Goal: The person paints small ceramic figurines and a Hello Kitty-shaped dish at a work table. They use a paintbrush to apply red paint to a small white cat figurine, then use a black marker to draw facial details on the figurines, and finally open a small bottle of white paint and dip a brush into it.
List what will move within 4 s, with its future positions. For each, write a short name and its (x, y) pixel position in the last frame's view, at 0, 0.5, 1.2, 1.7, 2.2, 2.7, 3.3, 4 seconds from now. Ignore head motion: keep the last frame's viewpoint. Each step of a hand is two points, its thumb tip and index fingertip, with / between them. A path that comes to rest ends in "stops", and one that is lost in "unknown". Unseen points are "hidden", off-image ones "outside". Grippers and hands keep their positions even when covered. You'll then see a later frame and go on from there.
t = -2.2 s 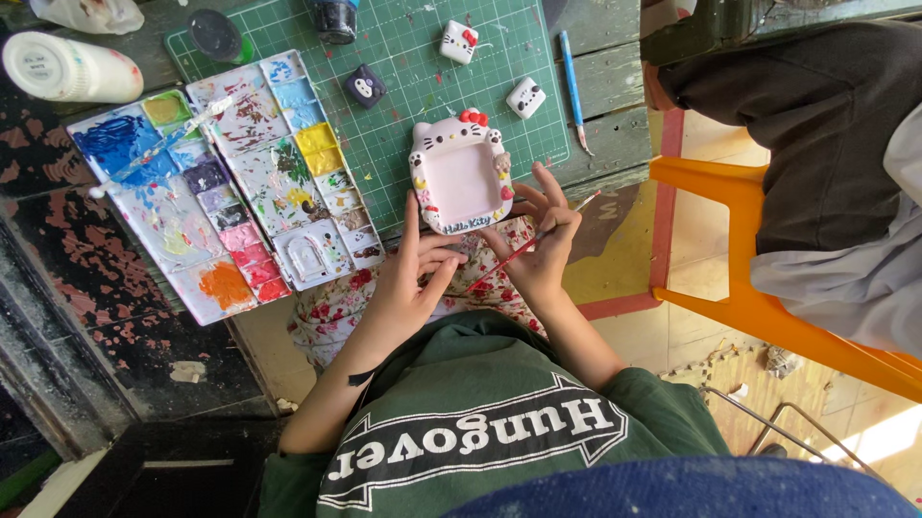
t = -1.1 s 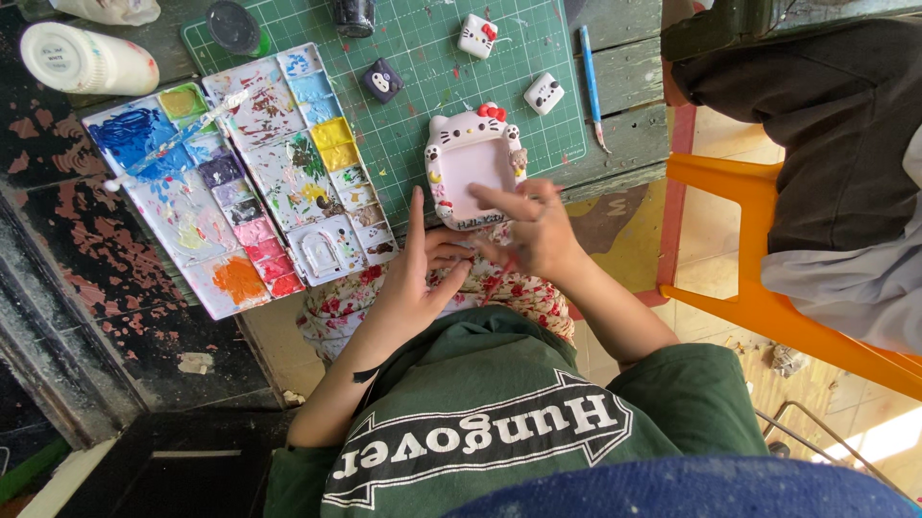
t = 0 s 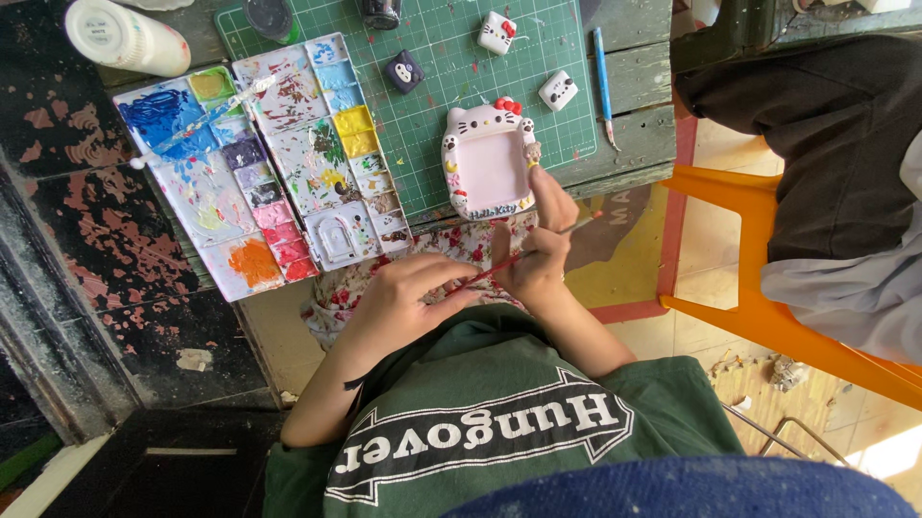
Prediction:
red-handled paintbrush: (516, 258) (505, 218) (629, 120) (634, 118) (685, 197) (615, 254) (621, 276) (613, 298)
small white cat figurine with red bow: (497, 33) (497, 33) (497, 33) (498, 27) (497, 121) (488, 252) (484, 256) (485, 263)
left hand: (474, 298)/(469, 277) (468, 274)/(464, 263) (381, 238)/(384, 233) (466, 65)/outside (487, 146)/(488, 87) (493, 257)/(455, 252) (487, 260)/(454, 268) (488, 266)/(464, 282)
right hand: (500, 216)/(530, 229) (481, 232)/(479, 233) (572, 126)/(607, 124) (602, 120)/(611, 116) (701, 193)/(673, 180) (577, 255)/(569, 247) (564, 267)/(569, 253) (563, 280)/(574, 263)

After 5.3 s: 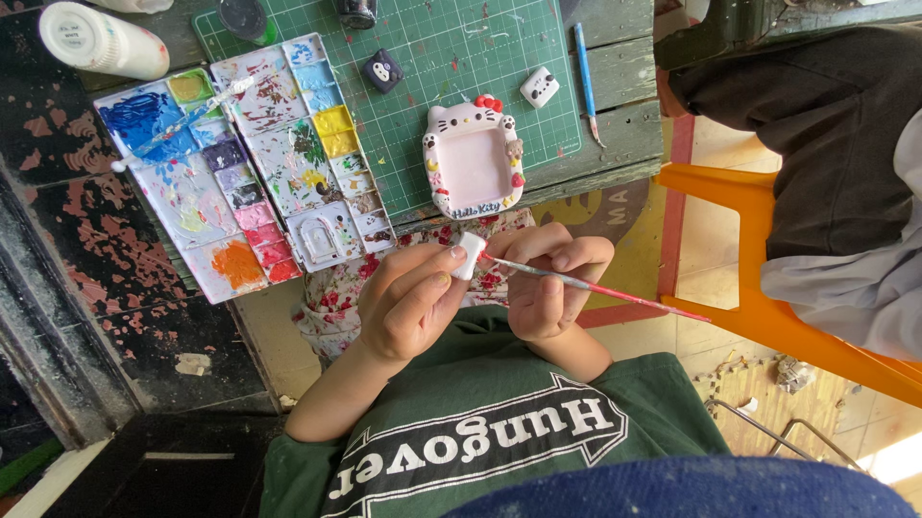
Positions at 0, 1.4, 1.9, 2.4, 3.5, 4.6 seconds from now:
red-handled paintbrush: (594, 288) (512, 195) hidden hidden (359, 230) (551, 376)
small white cat figurine with red bow: (468, 255) (220, 247) (124, 280) (125, 303) (190, 315) (419, 388)
left hand: (472, 260)/(440, 275) (253, 260)/(181, 257) (154, 289)/(89, 302) (154, 308)/(91, 318) (210, 330)/(158, 319) (427, 397)/(397, 396)
right hand: (547, 274)/(561, 258) (438, 191)/(446, 182) unknown

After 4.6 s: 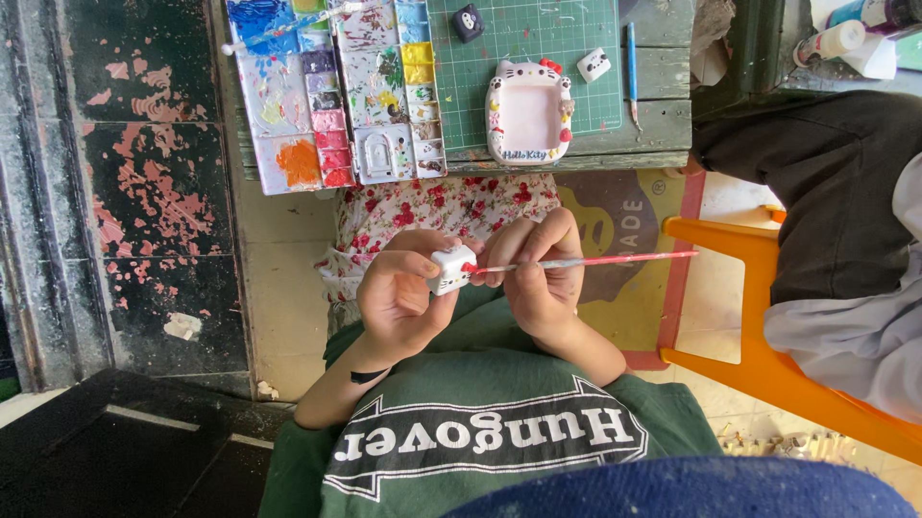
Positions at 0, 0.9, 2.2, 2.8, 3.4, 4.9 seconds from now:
red-handled paintbrush: (586, 260) (589, 277) (588, 285) (588, 282) (586, 273) (592, 272)
left hand: (456, 286)/(433, 267) (462, 294)/(438, 281) (467, 298)/(447, 289) (467, 297)/(447, 294) (458, 300)/(436, 286) (415, 281)/(456, 240)
right hand: (528, 268)/(531, 256) (521, 276)/(535, 264) (519, 278)/(534, 269) (518, 277)/(530, 267) (530, 276)/(539, 265) (506, 275)/(524, 260)

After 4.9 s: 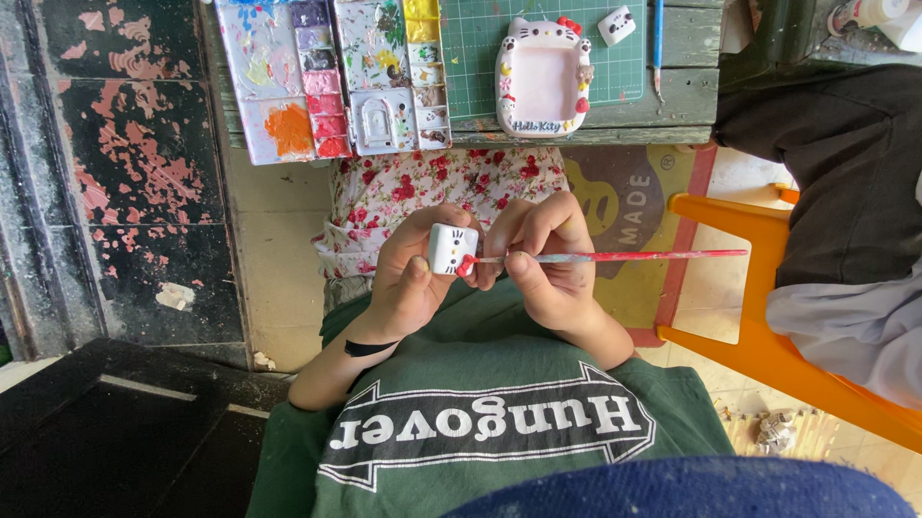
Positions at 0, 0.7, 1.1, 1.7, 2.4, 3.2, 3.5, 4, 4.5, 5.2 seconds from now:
red-handled paintbrush: (609, 256) (607, 254) (602, 256) (605, 252) (608, 248) (614, 239) (619, 243) (615, 244) (607, 224) (606, 224)
small white cat figurine with red bow: (452, 250) (449, 247) (451, 247) (450, 247) (452, 245) (464, 241) (450, 220) (456, 227) (454, 209) (465, 222)
left hand: (415, 262)/(461, 218) (409, 257)/(457, 214) (407, 256)/(459, 215) (407, 257)/(463, 218) (411, 252)/(464, 213) (452, 261)/(459, 218) (442, 237)/(438, 196) (461, 248)/(430, 227) (468, 232)/(428, 214) (474, 245)/(440, 220)
right hand: (514, 257)/(535, 241) (517, 257)/(535, 242) (509, 261)/(532, 245) (507, 258)/(528, 244) (528, 245)/(548, 233) (541, 233)/(559, 218) (548, 222)/(569, 212) (538, 228)/(557, 218) (536, 207)/(554, 200) (510, 209)/(535, 199)

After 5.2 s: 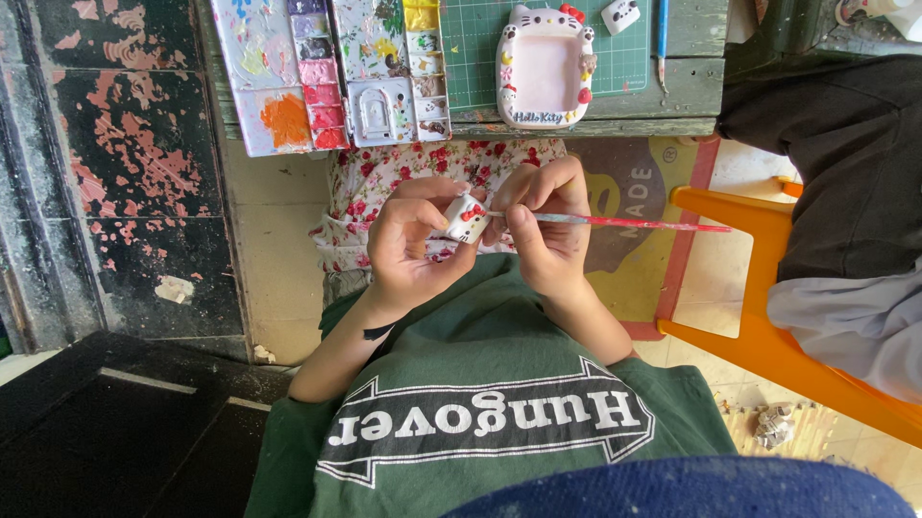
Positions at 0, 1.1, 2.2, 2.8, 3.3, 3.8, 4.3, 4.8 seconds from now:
right hand: (510, 206)/(536, 196) (519, 208)/(539, 197) (515, 206)/(535, 196) (519, 208)/(538, 197) (516, 208)/(535, 197) (512, 210)/(532, 199) (524, 201)/(538, 195) (532, 208)/(546, 198)

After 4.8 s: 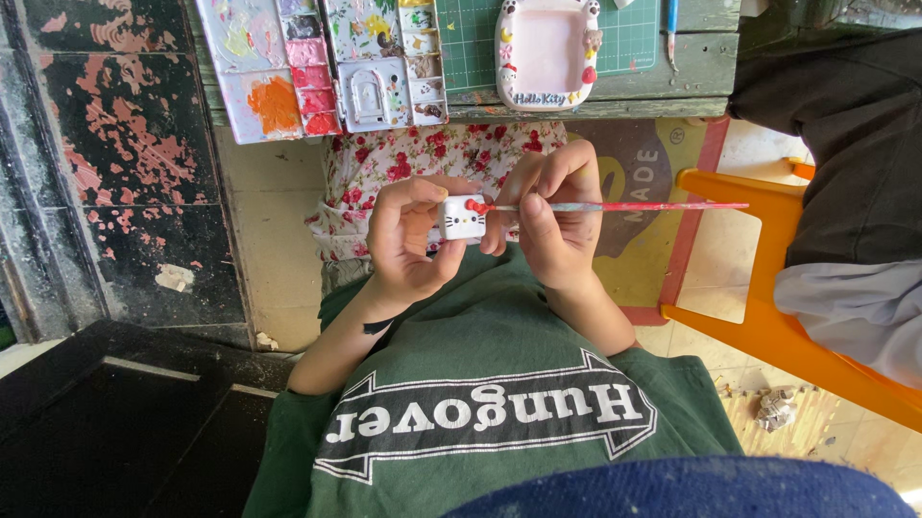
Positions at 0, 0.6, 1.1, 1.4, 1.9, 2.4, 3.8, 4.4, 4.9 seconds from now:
red-handled paintbrush: (615, 206) (615, 211) (615, 209) (616, 209) (634, 198) (633, 194) (565, 174) stops
small white cat figurine with red bow: (462, 217) (459, 218) (457, 217) (456, 216) (453, 210) (430, 162) (367, 108) (387, 125) (401, 126)
left hand: (461, 235)/(436, 196) (458, 236)/(433, 193) (456, 236)/(434, 191) (453, 234)/(430, 190) (453, 229)/(426, 188) (439, 186)/(406, 162) (356, 123)/(351, 77) (374, 139)/(375, 95) (395, 146)/(378, 96)
right hand: (532, 196)/(547, 185) (518, 205)/(539, 193) (514, 203)/(536, 191) (517, 201)/(538, 191) (565, 169)/(577, 166) (592, 141)/(604, 141) (510, 139)/(515, 131) (504, 144)/(507, 132) (519, 136)/(518, 125)

